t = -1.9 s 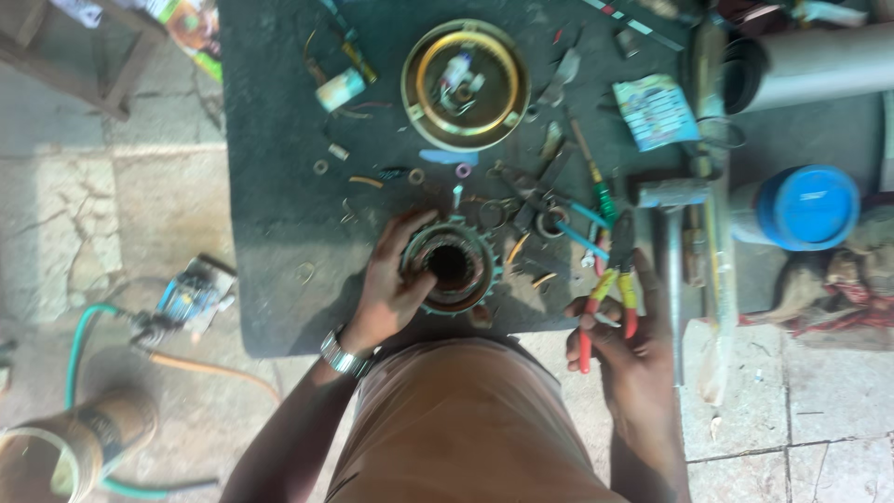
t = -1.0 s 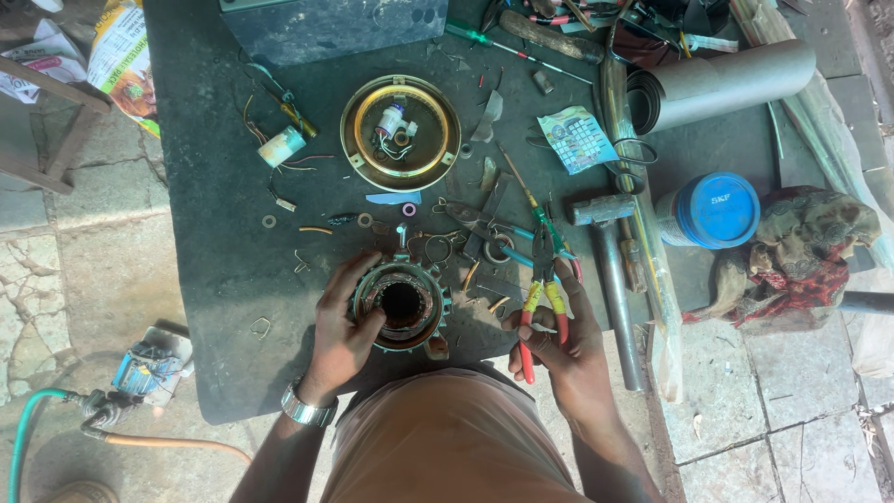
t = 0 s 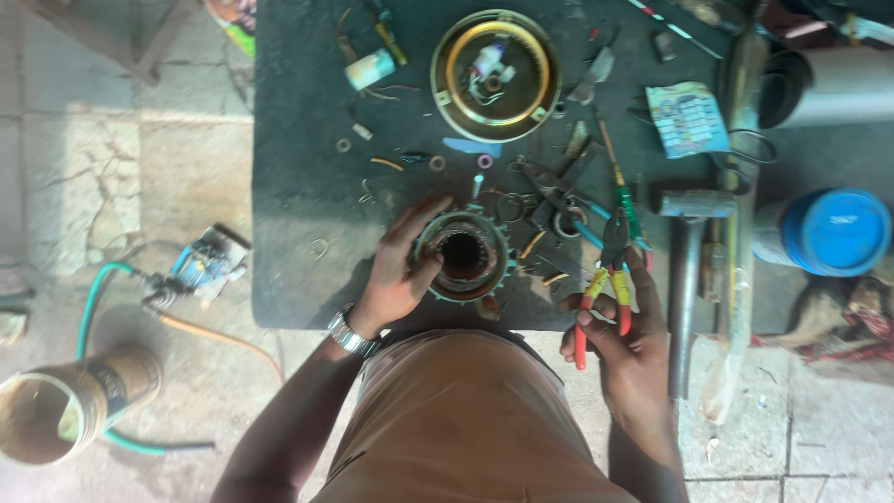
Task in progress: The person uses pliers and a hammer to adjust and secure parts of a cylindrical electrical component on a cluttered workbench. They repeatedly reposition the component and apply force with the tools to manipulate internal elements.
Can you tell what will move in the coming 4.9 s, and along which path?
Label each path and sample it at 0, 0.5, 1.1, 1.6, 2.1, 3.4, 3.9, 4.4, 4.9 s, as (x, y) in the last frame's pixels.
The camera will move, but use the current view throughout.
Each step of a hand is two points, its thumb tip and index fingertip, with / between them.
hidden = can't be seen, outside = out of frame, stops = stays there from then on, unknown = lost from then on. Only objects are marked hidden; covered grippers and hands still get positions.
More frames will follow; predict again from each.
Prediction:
red and yellow handled pliers: (609, 282) (563, 290) (501, 254) (464, 241) (448, 245) (518, 281) (495, 317) (489, 328) (505, 322)
left hand: (433, 258)/(443, 200) (426, 240)/(438, 198) (416, 229)/(431, 199) (410, 223)/(431, 196) (408, 225)/(426, 198) (422, 262)/(423, 197) (419, 257)/(428, 195) (425, 259)/(430, 190) (432, 251)/(441, 203)
right hand: (584, 318)/(632, 254) (576, 311)/(559, 289) (536, 233)/(501, 215) (502, 246)/(456, 208) (499, 213)/(480, 192) (529, 304)/(525, 313) (513, 349)/(491, 335) (497, 358)/(469, 335) (511, 351)/(493, 335)

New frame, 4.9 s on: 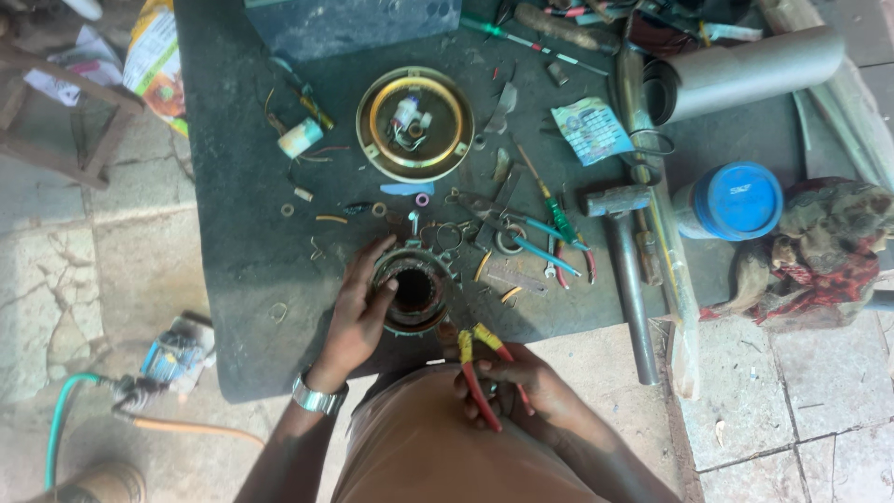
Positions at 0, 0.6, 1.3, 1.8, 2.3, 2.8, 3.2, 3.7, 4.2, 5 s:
red and yellow handled pliers: (474, 338) (498, 342) (478, 328) (498, 321) (447, 319) (433, 321) (429, 328) (463, 329) (459, 293) (460, 283)
left hand: (393, 284)/(393, 238) (394, 282)/(392, 238) (389, 290)/(380, 256) (400, 277)/(388, 242) (371, 288)/(378, 258) (374, 286)/(379, 260) (383, 278)/(375, 244) (392, 284)/(392, 250) (380, 272)/(381, 243) (370, 282)/(382, 260)
right hand: (483, 363)/(465, 353) (492, 367)/(477, 341) (490, 363)/(487, 357) (509, 350)/(502, 346) (478, 339)/(458, 333) (449, 338)/(442, 345) (440, 362)/(436, 363) (475, 361)/(480, 355) (506, 305)/(506, 296) (520, 286)/(468, 261)

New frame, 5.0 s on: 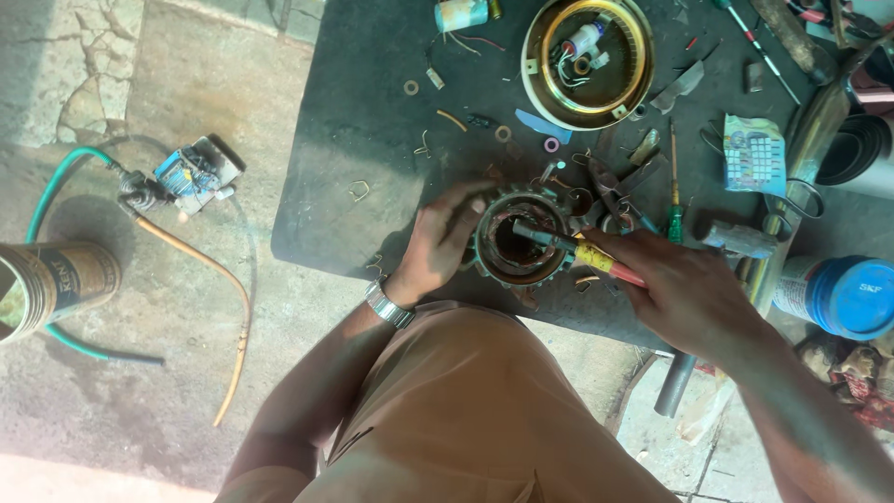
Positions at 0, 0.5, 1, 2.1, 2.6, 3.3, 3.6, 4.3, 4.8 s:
finned cylindrical motor housing: (520, 238) (519, 233) (515, 235) (510, 254) (510, 254) (505, 254) (507, 253) (513, 239) (513, 239)
red and yellow handled pliers: (590, 254) (587, 225) (673, 262) (567, 261) (567, 261) (567, 261) (567, 261) (567, 261) (573, 248)
green handled screwdriver: (676, 198) (676, 198) (676, 198) (586, 252) (560, 202) (564, 168) (572, 187) (622, 223) (660, 203)
left hand: (474, 208)/(490, 190) (495, 263)/(495, 206) (474, 227)/(466, 210) (411, 277)/(444, 280) (403, 284)/(439, 281) (471, 263)/(474, 222) (484, 271)/(486, 234) (463, 261)/(462, 261) (469, 264)/(472, 266)
right hand: (631, 282)/(592, 234) (633, 261)/(606, 201) (677, 280)/(677, 249) (611, 280)/(593, 254) (580, 214)/(576, 194) (591, 177)/(573, 164) (598, 199)/(573, 182) (642, 241)/(642, 217) (575, 276)/(590, 243)

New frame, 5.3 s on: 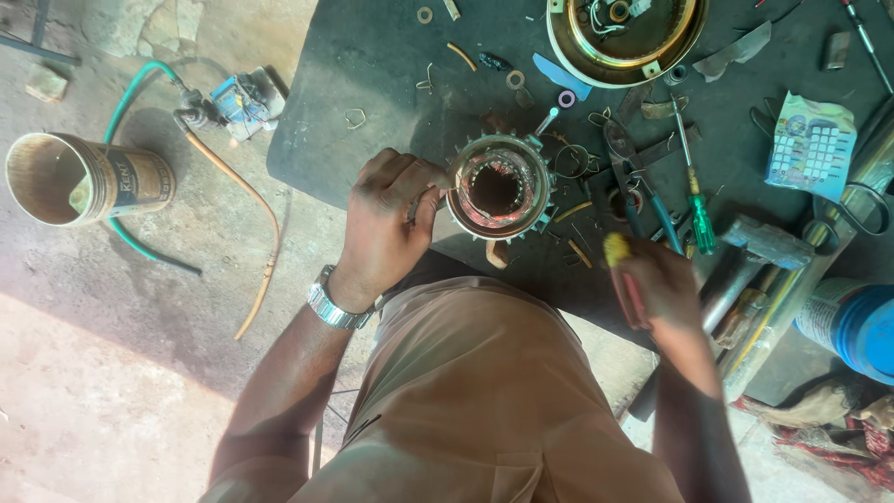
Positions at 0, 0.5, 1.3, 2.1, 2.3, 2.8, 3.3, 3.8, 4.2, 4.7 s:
red and yellow handled pliers: (616, 251) (475, 270) (449, 261) (469, 288) (512, 307) (596, 298) (686, 227) stops
left hand: (436, 191)/(442, 185) (432, 188)/(441, 180) (427, 179)/(420, 177) (563, 157)/(559, 138) (551, 140)/(583, 87) (458, 195)/(517, 128) (455, 190)/(516, 132) (468, 197)/(520, 136) (484, 164)/(517, 137) (471, 147)/(502, 127)
right hand: (620, 257)/(614, 232) (494, 307)/(465, 288) (430, 304)/(433, 298) (446, 305)/(453, 283) (482, 317)/(484, 294) (573, 308)/(582, 294) (598, 254)/(606, 245) (577, 257)/(592, 243) (583, 260)/(597, 239) (495, 216)/(496, 187)

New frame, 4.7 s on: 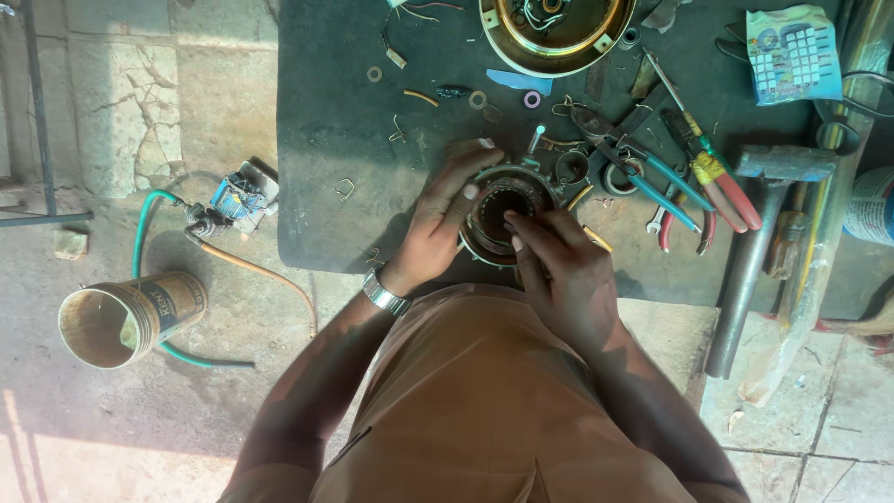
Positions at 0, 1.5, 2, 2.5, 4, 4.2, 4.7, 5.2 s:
left hand: (473, 185)/(494, 154) (458, 182)/(490, 157) (459, 187)/(488, 156) (463, 191)/(491, 160) (454, 225)/(481, 168) (459, 226)/(482, 167) (476, 226)/(470, 229) (542, 258)/(551, 256)
right hand: (518, 240)/(510, 215) (483, 256)/(480, 236) (483, 254)/(478, 241) (495, 244)/(495, 236) (501, 231)/(503, 231) (518, 227)/(519, 229) (593, 246)/(599, 239) (612, 252)/(621, 249)

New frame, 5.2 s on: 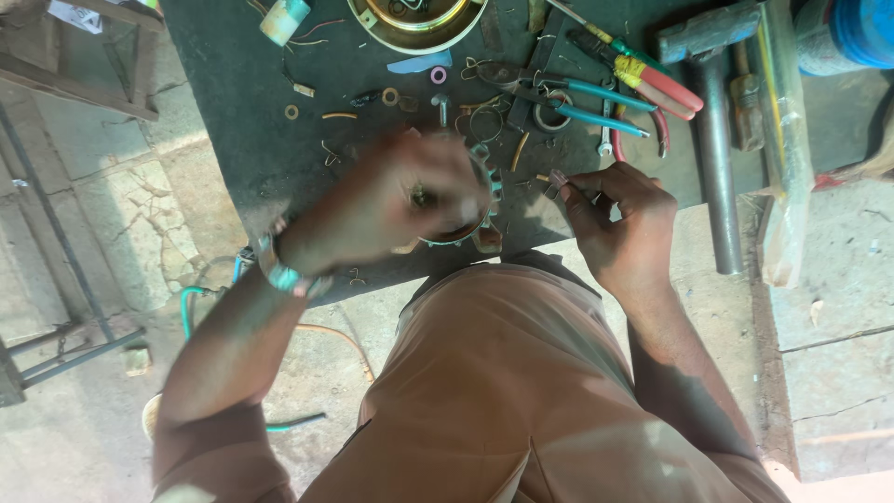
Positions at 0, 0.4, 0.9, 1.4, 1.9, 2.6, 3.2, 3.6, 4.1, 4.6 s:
translucent insulation strip: (556, 183) (544, 191) (513, 185) (498, 182) (500, 180) (522, 162) (534, 143) (523, 147) hidden hidden
left hand: (477, 217)/(486, 212) (413, 189)/(416, 164) (457, 192)/(465, 174) (465, 190)/(462, 176) (464, 188)/(451, 180) (461, 175)/(452, 186) (449, 191)/(451, 188) (456, 192)/(451, 182) (454, 187)/(444, 180) (454, 187)/(445, 174)
right hand: (561, 192)/(568, 186) (560, 185)/(564, 178) (524, 193)/(527, 181) (502, 196)/(508, 181) (505, 194)/(512, 179) (533, 175)/(537, 158) (544, 155)/(547, 143) (538, 157)/(534, 135) (490, 182)/(478, 161) (487, 181)/(471, 151)

